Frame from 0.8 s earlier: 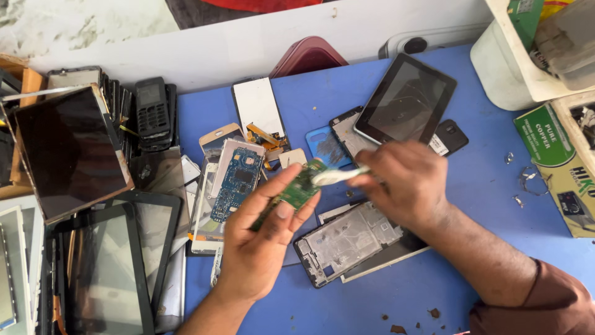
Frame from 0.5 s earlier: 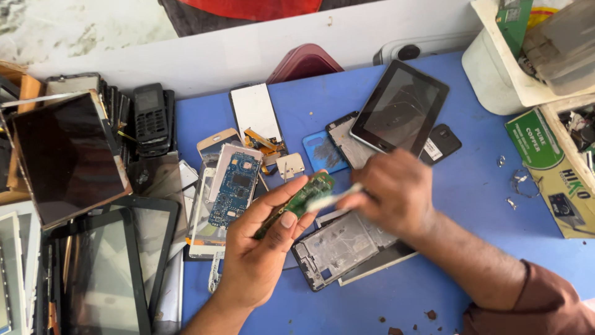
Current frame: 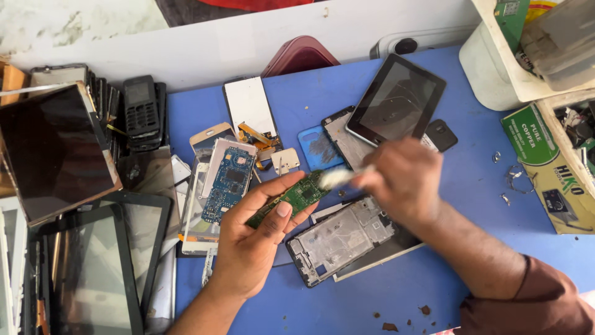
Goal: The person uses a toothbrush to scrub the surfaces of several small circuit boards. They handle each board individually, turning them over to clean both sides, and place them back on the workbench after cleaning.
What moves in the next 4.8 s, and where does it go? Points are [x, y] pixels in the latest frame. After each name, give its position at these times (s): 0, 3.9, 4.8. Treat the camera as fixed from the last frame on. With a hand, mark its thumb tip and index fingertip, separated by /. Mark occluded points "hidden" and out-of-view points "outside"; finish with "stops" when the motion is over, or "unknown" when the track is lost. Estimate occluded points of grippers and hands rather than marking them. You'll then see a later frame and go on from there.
small green circuit board: [293, 197] hidden [299, 208]
white and green toothbrush: [353, 175] [344, 194] [346, 190]
right hand: [339, 188]/[364, 173] [343, 218]/[364, 193] [332, 217]/[357, 189]

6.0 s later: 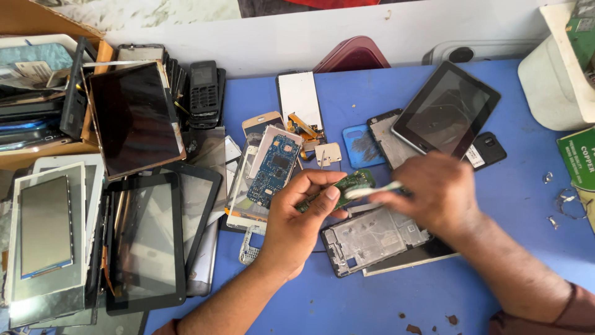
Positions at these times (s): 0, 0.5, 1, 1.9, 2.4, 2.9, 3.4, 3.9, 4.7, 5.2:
white and green toothbrush: [383, 189] [387, 179] [374, 194] [388, 181] [379, 191] [390, 185] [377, 197] [388, 186] [387, 181] [367, 205]

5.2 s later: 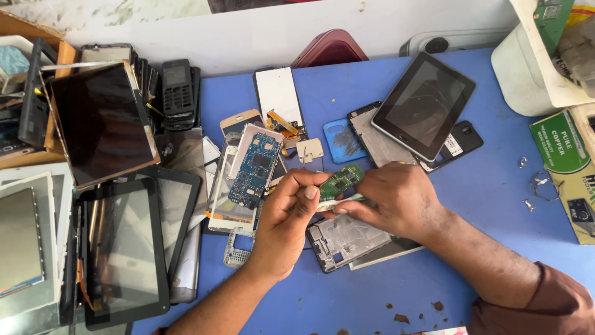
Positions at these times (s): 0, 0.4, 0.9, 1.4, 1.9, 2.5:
white and green toothbrush: [350, 199] [362, 184] [350, 199] [379, 167] [352, 194] [358, 196]
right hand: [351, 203]/[376, 190] [349, 198]/[376, 185] [350, 200]/[377, 186] [353, 191]/[383, 181] [346, 201]/[373, 188] [354, 200]/[373, 184]

